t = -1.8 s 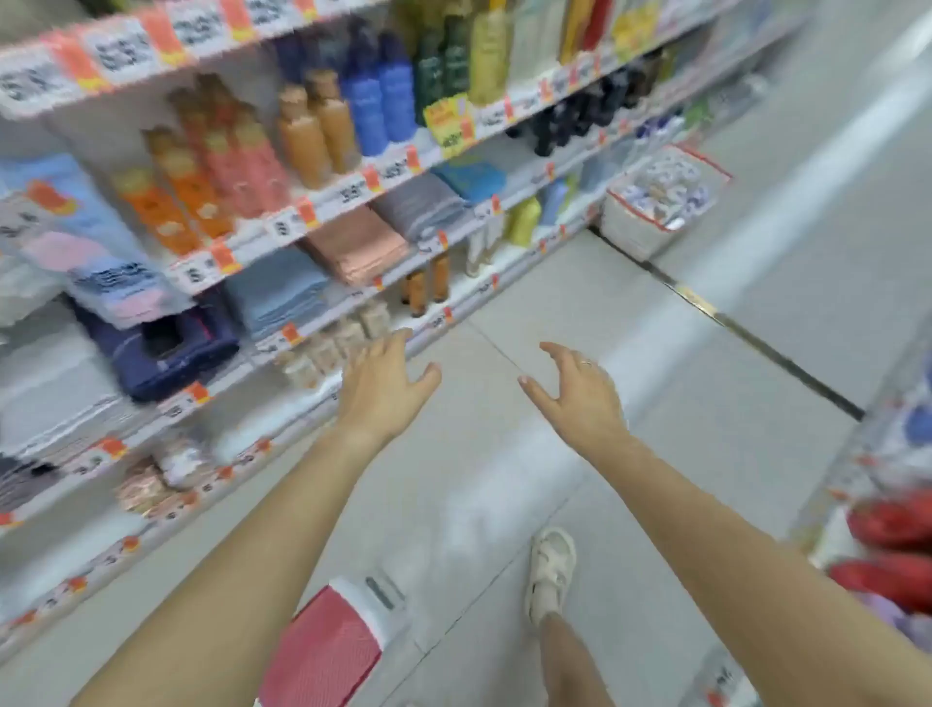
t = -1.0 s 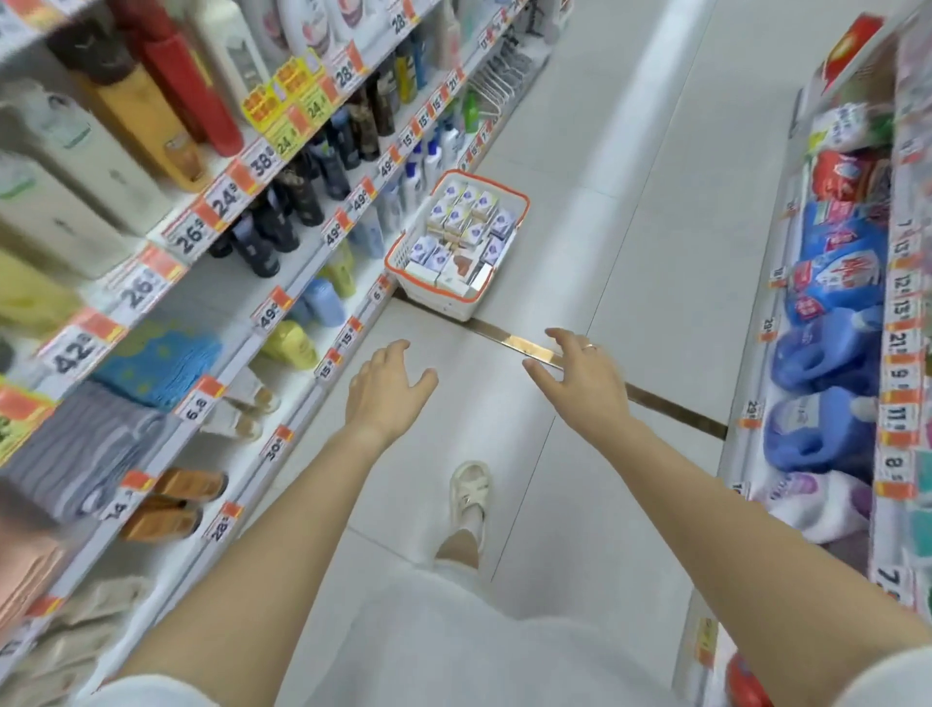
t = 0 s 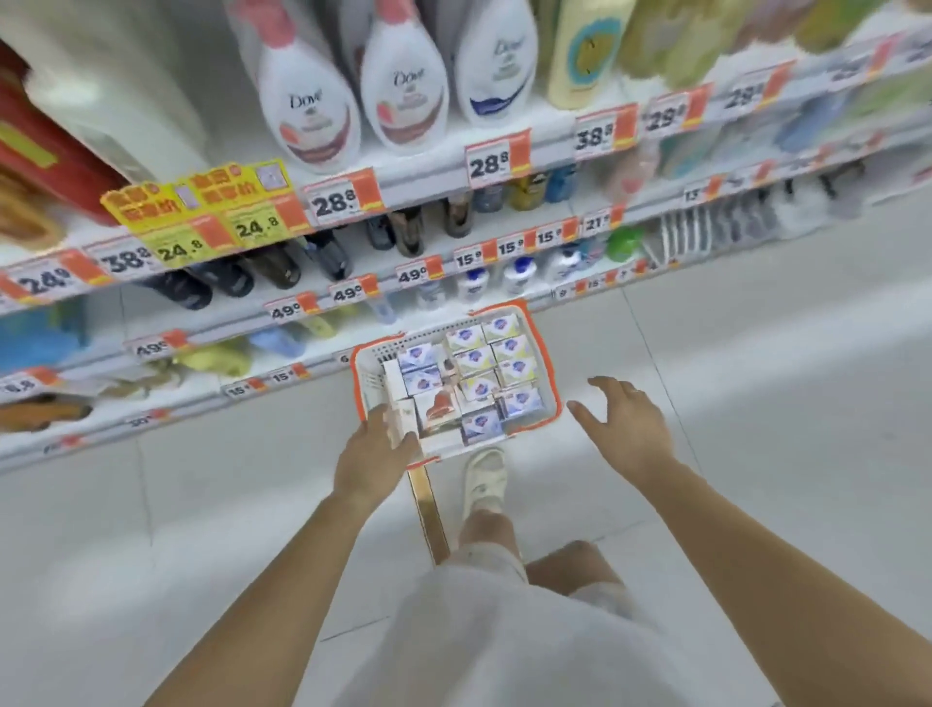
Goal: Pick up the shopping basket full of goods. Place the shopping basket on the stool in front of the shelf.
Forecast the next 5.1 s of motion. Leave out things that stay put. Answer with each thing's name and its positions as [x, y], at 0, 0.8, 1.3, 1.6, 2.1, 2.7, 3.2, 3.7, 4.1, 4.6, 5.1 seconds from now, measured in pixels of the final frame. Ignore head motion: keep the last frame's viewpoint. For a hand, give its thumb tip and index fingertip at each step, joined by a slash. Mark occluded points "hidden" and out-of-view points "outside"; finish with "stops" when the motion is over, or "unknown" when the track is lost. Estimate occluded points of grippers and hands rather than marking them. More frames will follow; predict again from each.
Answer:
white shopping basket with orange handles: [454, 383] [454, 383] [460, 380] [459, 378] [463, 401] [315, 586] outside outside outside outside outside
left hand: [411, 433]/[385, 405] [413, 431]/[390, 436] [390, 433]/[362, 441] [417, 379]/[417, 376] [419, 406]/[427, 413] [218, 682]/[223, 697] outside outside outside outside outside
right hand: [575, 404]/[593, 383] [557, 384]/[568, 374] [534, 376]/[557, 363] [502, 355]/[507, 357] [495, 364]/[512, 369] [276, 519]/[288, 517] outside outside outside outside outside

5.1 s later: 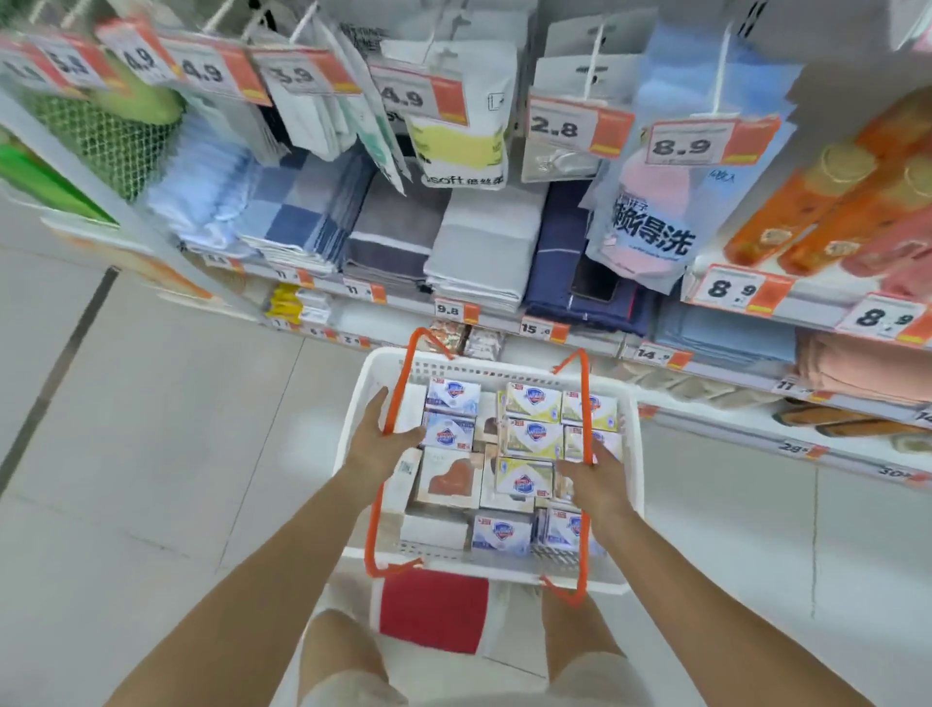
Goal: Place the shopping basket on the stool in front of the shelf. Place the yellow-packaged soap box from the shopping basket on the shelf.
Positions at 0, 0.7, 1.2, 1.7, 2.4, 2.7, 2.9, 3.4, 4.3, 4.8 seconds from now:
white shopping basket with orange handles: [492, 466] [445, 433] [462, 442] [462, 436] [471, 428] stops
yellow and white soap box: [532, 401] [532, 401] [532, 401] [532, 401] [532, 401] [532, 401] [486, 395] [422, 370] [335, 366] [329, 347]
yellow and white soap box: [532, 437] [532, 437] [532, 437] [532, 437] [532, 437] [532, 437] [485, 422] [457, 399] [411, 367] [385, 323]
left hand: [425, 428]/[389, 387] [386, 402]/[378, 371] unknown
right hand: [558, 465]/[576, 445] [488, 430]/[503, 419] [525, 429]/[525, 421] [542, 454]/[562, 450] [491, 433]/[504, 406] [489, 440]/[504, 412] [485, 442]/[502, 417] [455, 415]/[468, 391] [415, 368]/[426, 359] [391, 329]/[391, 314]

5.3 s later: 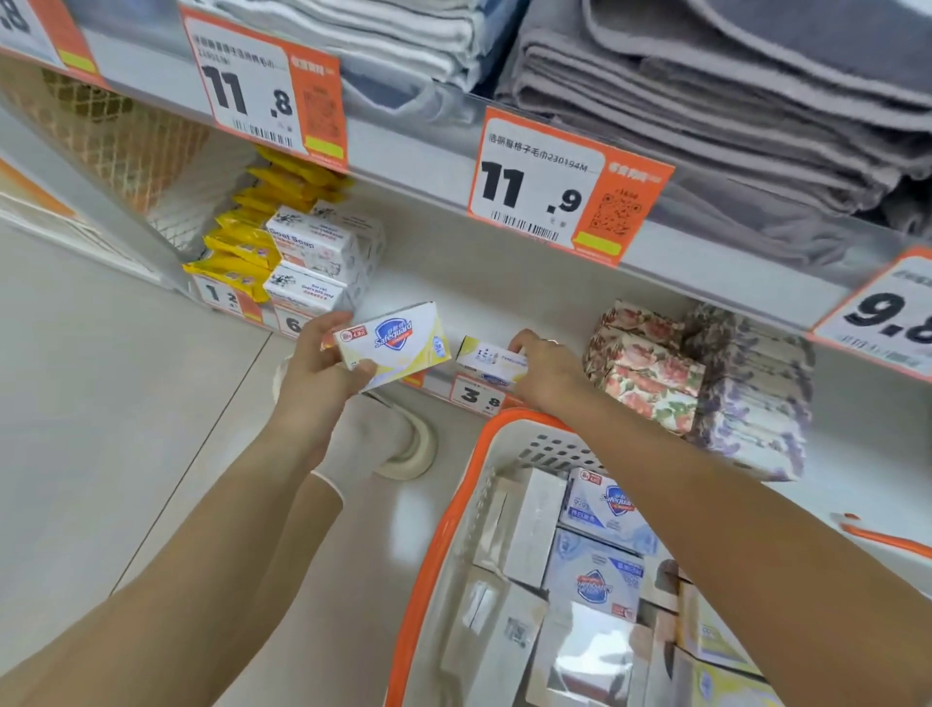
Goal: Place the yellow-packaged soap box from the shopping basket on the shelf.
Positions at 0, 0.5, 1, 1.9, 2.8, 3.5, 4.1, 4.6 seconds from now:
yellow and white soap box: [393, 343] [512, 337] [494, 373] [495, 363] stops
yellow and white soap box: [492, 361] [513, 344] stops
blue and white soap box: [612, 509] [612, 509] [612, 509] [612, 509] [615, 520] [555, 514] [513, 529] [376, 407]
blue and white soap box: [594, 577] [594, 577] [594, 577] [594, 577] [594, 577] [604, 580] [687, 535] [538, 408]
left hand: [369, 368]/[355, 313] [478, 360]/[490, 304] [466, 379]/[477, 339] [477, 382]/[486, 302] [603, 549]/[612, 475] [578, 559]/[533, 492] [558, 573]/[529, 525] [393, 426]/[379, 414]
right hand: [514, 387]/[512, 350] [518, 363]/[524, 323] [511, 391]/[534, 357] [588, 375]/[591, 320] [670, 616]/[660, 557] [615, 632]/[633, 552] [679, 551]/[646, 529] [531, 402]/[514, 416]

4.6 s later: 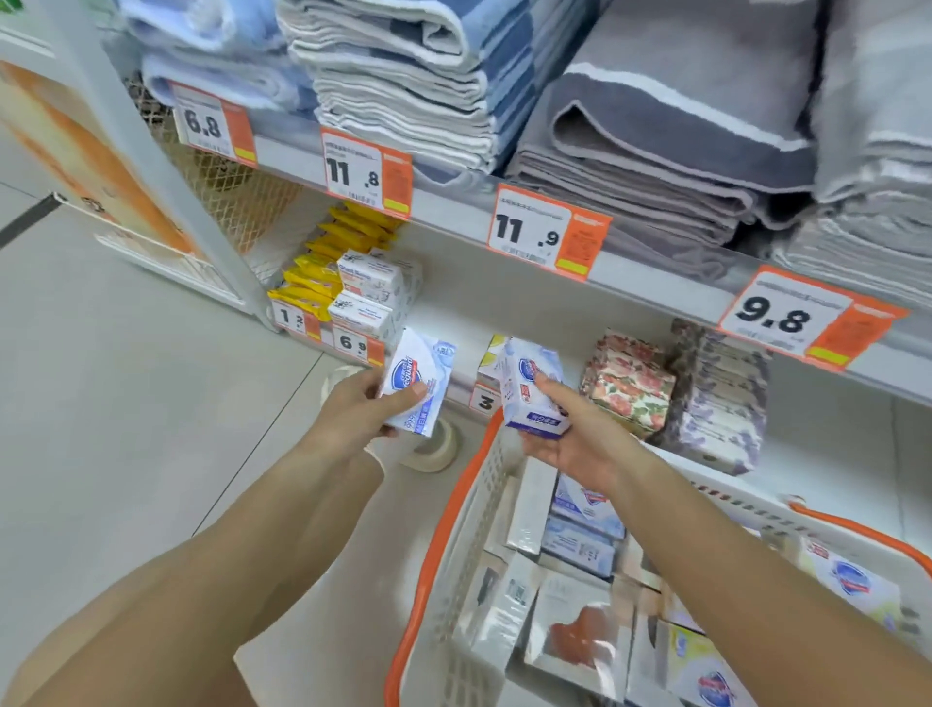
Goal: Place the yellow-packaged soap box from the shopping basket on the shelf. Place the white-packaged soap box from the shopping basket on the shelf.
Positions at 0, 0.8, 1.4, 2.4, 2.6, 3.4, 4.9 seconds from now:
blue and white soap box: [417, 382] [447, 346] [446, 318] stops
blue and white soap box: [534, 388] [516, 319] [444, 354] [438, 338] stops
white box with pink soap window: [580, 633] [580, 633] [580, 633] [580, 633] [580, 633] [578, 623] [509, 609]
white box with pink soap window: [667, 683] [667, 683] [667, 683] [667, 683] [667, 683] [667, 683] [718, 592]
left hand: [429, 390]/[417, 390] [431, 345]/[441, 327] [429, 362]/[441, 325] [422, 338]/[434, 307] [420, 319]/[418, 301] [597, 638]/[584, 576] [529, 615]/[521, 600]
right hand: [529, 381]/[517, 394] [525, 321]/[528, 315] [449, 367]/[460, 340] [494, 373]/[502, 356] [503, 364]/[502, 360] [735, 661]/[717, 633] [746, 595]/[736, 577]

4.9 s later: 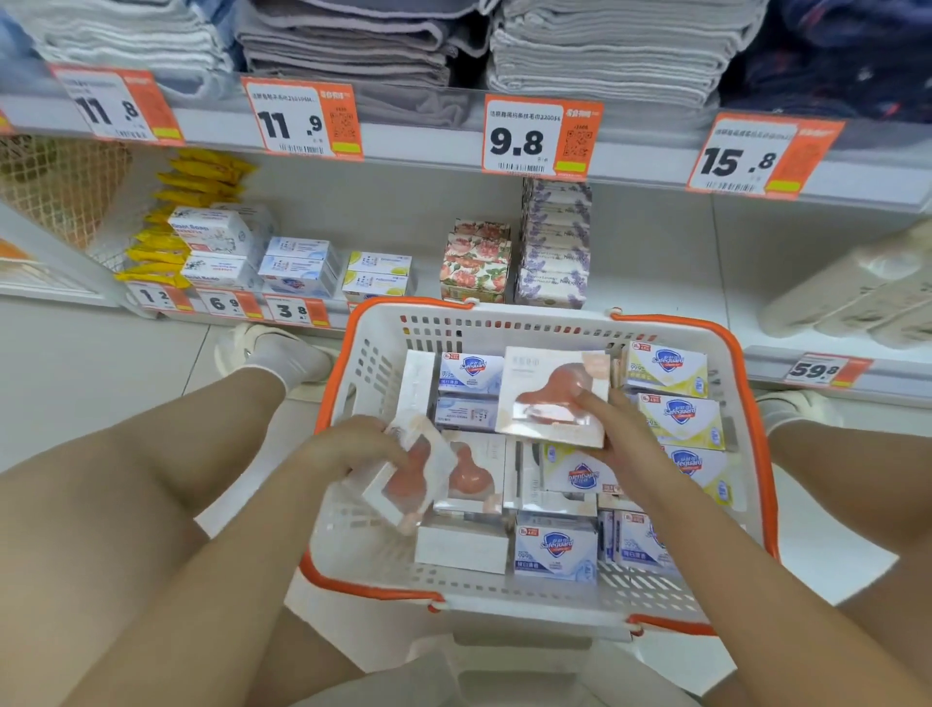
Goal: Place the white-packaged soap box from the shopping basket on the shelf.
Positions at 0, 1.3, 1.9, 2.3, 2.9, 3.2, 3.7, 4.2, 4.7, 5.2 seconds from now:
white box with pink soap window: [403, 471] [535, 311] [539, 271] [545, 253] [630, 272] [752, 275] [723, 305] [711, 307] [720, 307] [720, 307]
white box with pink soap window: [553, 396] [672, 348] [746, 257] [645, 290] [637, 297] stops
left hand: [413, 466]/[408, 460] [511, 309]/[517, 312] [527, 281]/[538, 287] [545, 264]/[532, 267] [622, 289]/[608, 286] [687, 287]/[660, 267] [679, 325]/[635, 289] [677, 330]/[636, 292] [585, 362]/[593, 353] [563, 449]/[569, 440]
right hand: [569, 389]/[570, 382] [715, 320]/[672, 325] [755, 252]/[767, 250] [658, 309]/[654, 278] [704, 235]/[682, 245] [771, 285]/[780, 256] [750, 318]/[748, 290] [728, 329]/[738, 282] [707, 315]/[685, 309] [659, 507]/[661, 402]

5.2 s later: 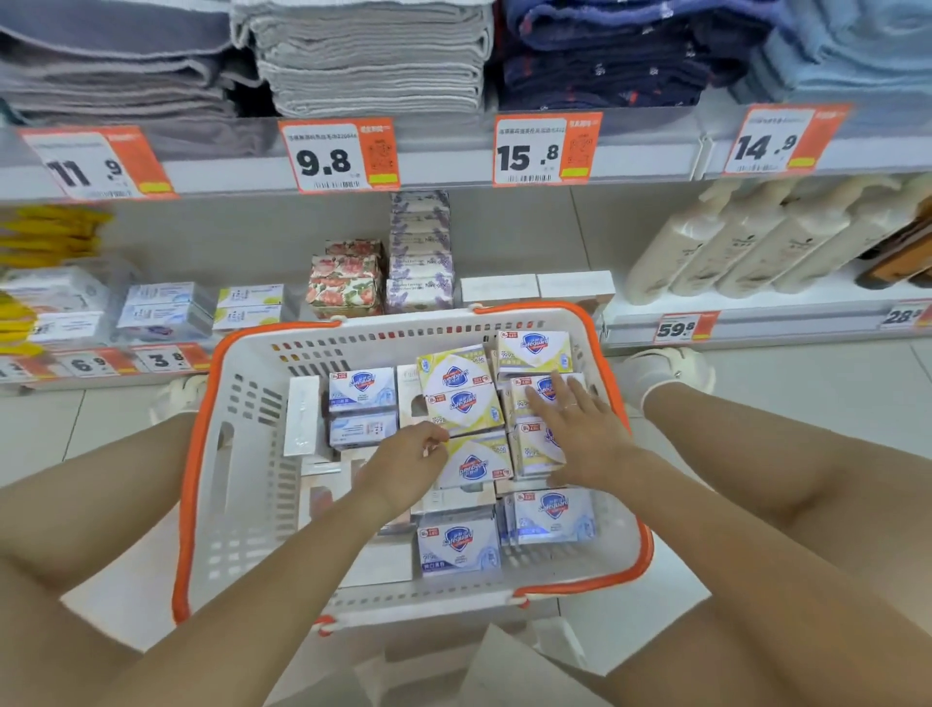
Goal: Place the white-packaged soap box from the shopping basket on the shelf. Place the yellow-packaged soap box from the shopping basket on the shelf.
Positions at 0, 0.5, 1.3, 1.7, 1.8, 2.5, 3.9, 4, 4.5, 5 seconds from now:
yellow and white soap box: [545, 394] [550, 398] [507, 398] [356, 383] [329, 376] [244, 372] [158, 321] [157, 334] [224, 340] [244, 338]
yellow and white soap box: [545, 445] [534, 457] [520, 473] [477, 410] [454, 385] [362, 356] [231, 246] [237, 259] [245, 276] [229, 269]
left hand: [442, 445]/[451, 435] [531, 404]/[506, 399] [514, 425]/[484, 380] [347, 417]/[331, 371] [315, 405]/[301, 363] [192, 359]/[221, 350] [132, 316]/[132, 314] [129, 330]/[129, 325] [205, 354]/[197, 335] [222, 353]/[214, 330]
right hand: [542, 480]/[530, 382] [541, 442]/[552, 424] [519, 503]/[527, 436] [487, 429]/[490, 383] [465, 402]/[470, 361] [377, 337]/[382, 332] [247, 248]/[250, 221] [259, 257]/[253, 231] [272, 282]/[267, 265] [269, 326]/[270, 328]

